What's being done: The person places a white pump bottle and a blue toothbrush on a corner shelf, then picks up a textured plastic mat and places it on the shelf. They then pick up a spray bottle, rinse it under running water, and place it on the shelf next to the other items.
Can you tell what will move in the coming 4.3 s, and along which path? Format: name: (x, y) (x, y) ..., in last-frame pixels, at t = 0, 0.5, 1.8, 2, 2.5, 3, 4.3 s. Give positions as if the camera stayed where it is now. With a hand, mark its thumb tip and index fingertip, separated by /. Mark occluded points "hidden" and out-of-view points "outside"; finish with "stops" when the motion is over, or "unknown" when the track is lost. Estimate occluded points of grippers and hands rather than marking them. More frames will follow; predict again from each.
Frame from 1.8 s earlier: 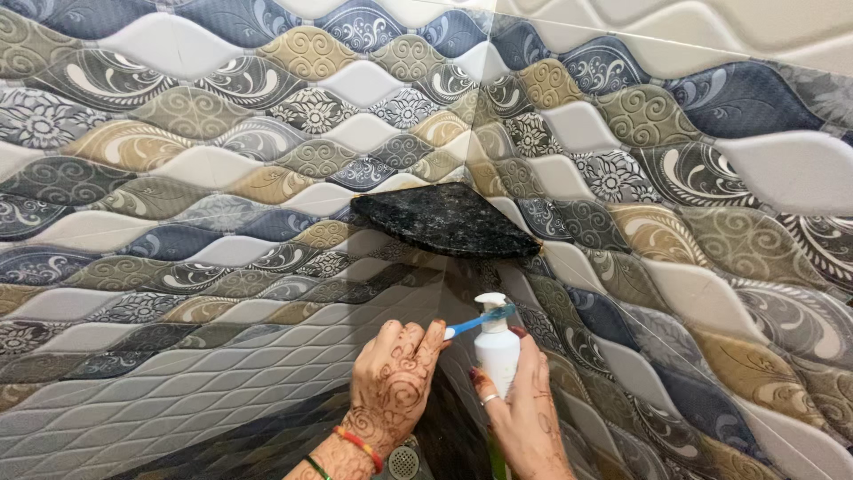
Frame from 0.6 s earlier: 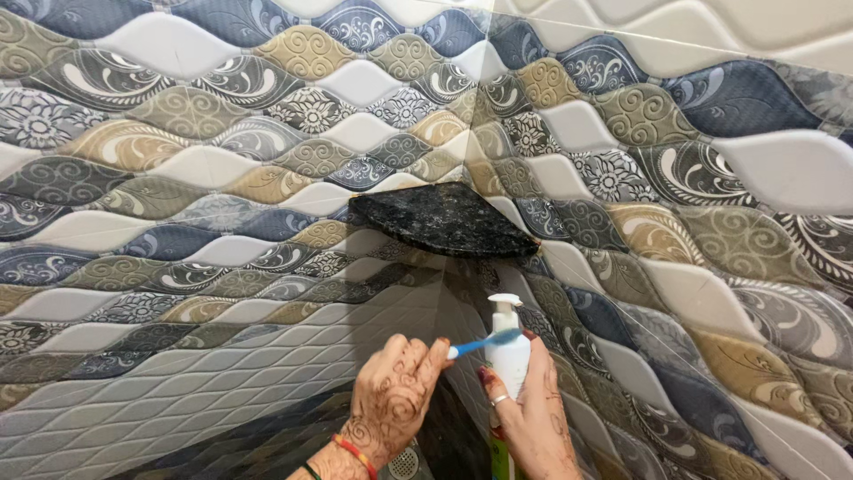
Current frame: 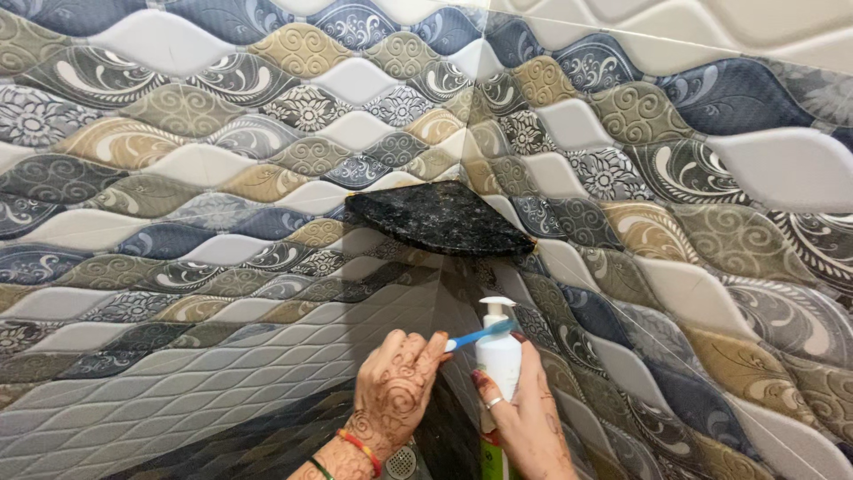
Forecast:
white pump bottle: (497, 385) (500, 400) (504, 433) (501, 447) outside outside outside
blue toothbrush: (465, 340) (462, 348) (453, 367) (470, 379) (466, 428) outside outside
left hand: (444, 365)/(442, 341) (441, 368)/(443, 340) (435, 387)/(439, 356) (443, 402)/(447, 371) (438, 455)/(449, 416) outside outside
right hand: (482, 378)/(508, 337) (492, 382)/(513, 339) (489, 406)/(508, 370) (487, 419)/(507, 379) (492, 478)/(511, 436) outside outside

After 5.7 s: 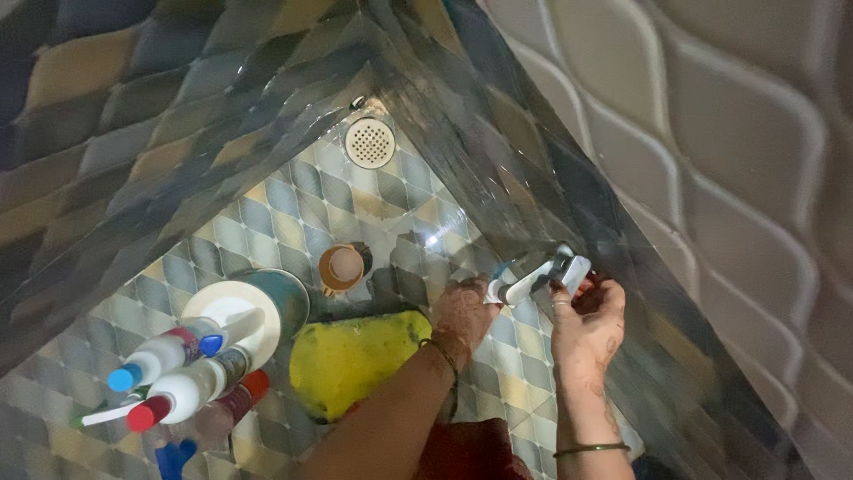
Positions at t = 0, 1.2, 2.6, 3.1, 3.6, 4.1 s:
white pump bottle: (494, 291) (477, 274) (476, 299) (477, 304) (467, 303) (452, 305)
blue toothbrush: hidden (474, 271) hidden hidden hidden (435, 262)
chrome tap handle: (573, 276) (570, 297) (570, 297) (556, 295) (565, 280) (565, 280)
left hand: (498, 306)/(482, 282) (473, 294)/(466, 280) (471, 268)/(474, 275) (466, 267)/(472, 280) (458, 269)/(469, 276) (447, 270)/(450, 280)
right hand: (557, 286)/(589, 276) (485, 296)/(479, 291) (502, 334)/(502, 325) (545, 304)/(529, 308) (465, 331)/(494, 303) (440, 310)/(445, 269)

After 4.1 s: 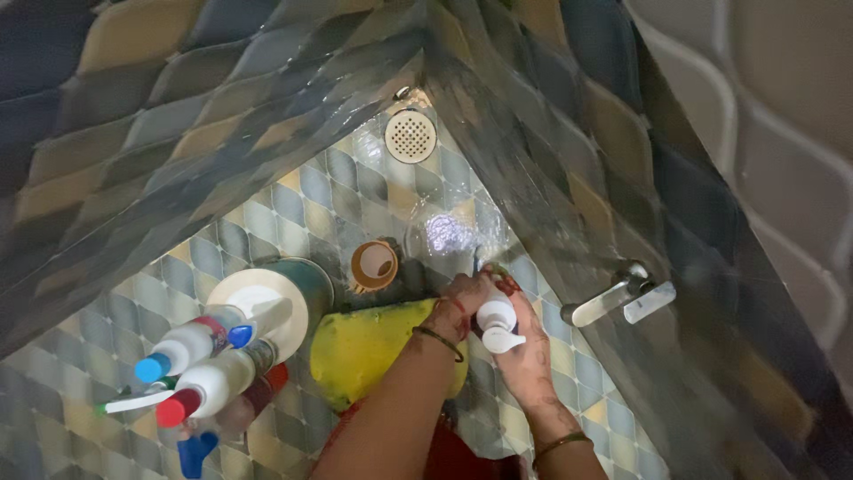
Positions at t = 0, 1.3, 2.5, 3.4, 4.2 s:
white pump bottle: (496, 315) (670, 374) hidden hidden hidden
blue toothbrush: (476, 264) (531, 259) hidden hidden hidden
left hand: (489, 275)/(491, 285) (498, 332)/(503, 260) unknown
right hand: (489, 324)/(497, 278) (560, 359)/(599, 278) unknown

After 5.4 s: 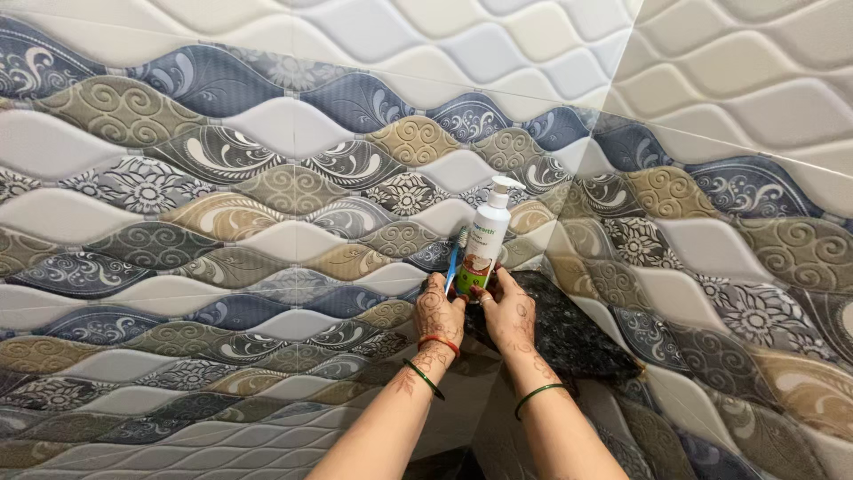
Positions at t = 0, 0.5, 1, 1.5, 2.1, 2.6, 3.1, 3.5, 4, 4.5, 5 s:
white pump bottle: (484, 241) (486, 241) (489, 244) (483, 206) (483, 206) (483, 206) (483, 206) (483, 206) hidden hidden hidden
blue toothbrush: (453, 263) (451, 269) (444, 277) (502, 285) (517, 294) (525, 292) (525, 292) (525, 292) hidden hidden hidden
left hand: (463, 298)/(444, 287) (463, 303)/(445, 291) (440, 304)/(435, 291) (472, 296)/(478, 280) (490, 297)/(494, 288) (436, 328)/(444, 284) (399, 395)/(397, 338) outside/(377, 424) outside outside outside
right hand: (481, 292)/(492, 267) (480, 293)/(491, 266) (477, 308)/(502, 281) (502, 308)/(532, 277) (522, 345)/(549, 294) (463, 350)/(486, 286) (414, 389)/(422, 332) outside/(412, 412) outside outside outside

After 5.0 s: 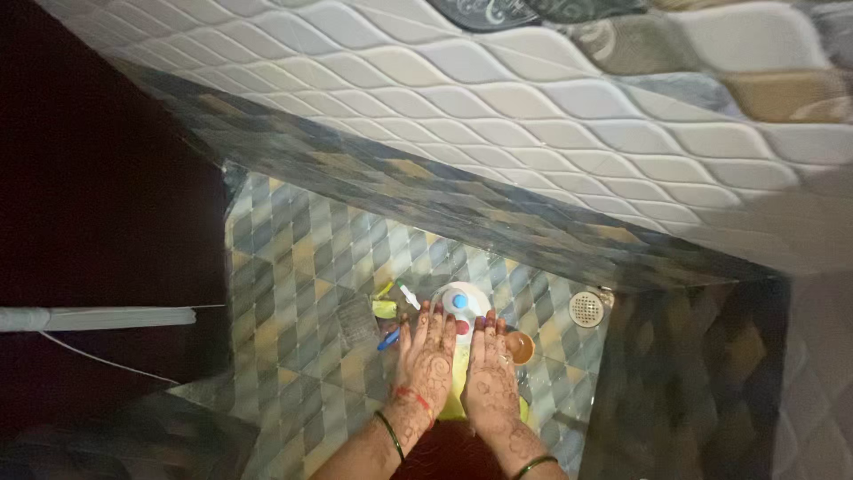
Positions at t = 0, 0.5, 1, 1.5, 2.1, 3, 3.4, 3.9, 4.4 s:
translucent textured plastic mat: (357, 321) (357, 321) (357, 321) (328, 261) (315, 260) (185, 319) outside hidden hidden
left hand: (442, 350)/(446, 312) (368, 371)/(364, 334) (351, 313)/(350, 304) (366, 278)/(363, 259) (344, 281)/(349, 275) (289, 333)/(279, 301) (270, 347)/(269, 296) (304, 324)/(299, 265) (346, 271)/(331, 200)
right hand: (476, 365)/(483, 317) (392, 373)/(396, 329) (364, 338)/(362, 306) (363, 314)/(364, 288) (366, 310)/(372, 282) (359, 318)/(368, 295) (358, 313)/(399, 259) (405, 305)/(462, 253) (466, 277)/(546, 206)

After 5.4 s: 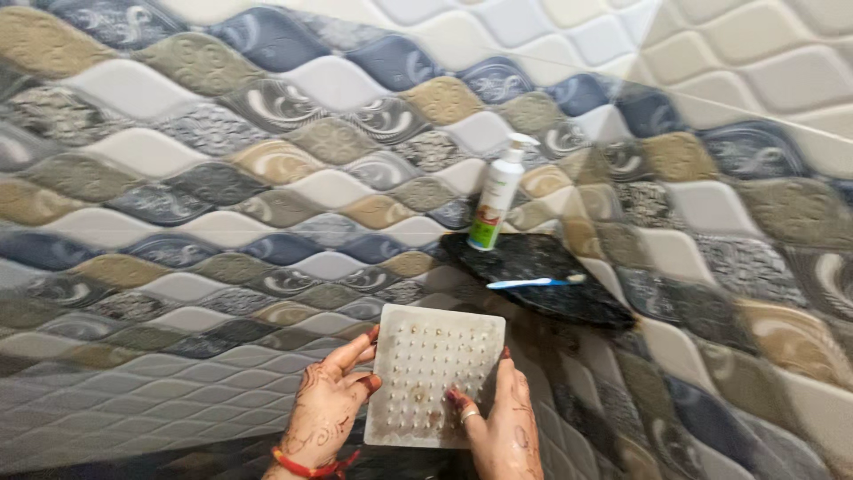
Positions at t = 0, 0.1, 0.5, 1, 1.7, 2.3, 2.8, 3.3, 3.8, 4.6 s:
blue toothbrush: (534, 283) (534, 283) (547, 272) (559, 262) (559, 274) (564, 280) stops
translucent textured plastic mat: (435, 376) (454, 377) (596, 364) (717, 263) (670, 253) (669, 249) (655, 241) (647, 239) stops
left hand: (373, 381)/(372, 334) (394, 377)/(398, 330) (530, 323)/(553, 289) (611, 270)/(619, 259) (625, 292)/(629, 273) (641, 302)/(641, 271) (643, 301)/(631, 271) (637, 298)/(626, 269) (638, 298)/(630, 265) (642, 277)/(634, 238)
right hand: (456, 397)/(508, 347) (474, 404)/(531, 351) (632, 411)/(663, 380) (735, 307)/(793, 287) (684, 281)/(718, 263) (680, 295)/(715, 281) (666, 289)/(675, 278) (657, 291)/(667, 279) (659, 289)/(668, 278) (646, 318)/(672, 298)

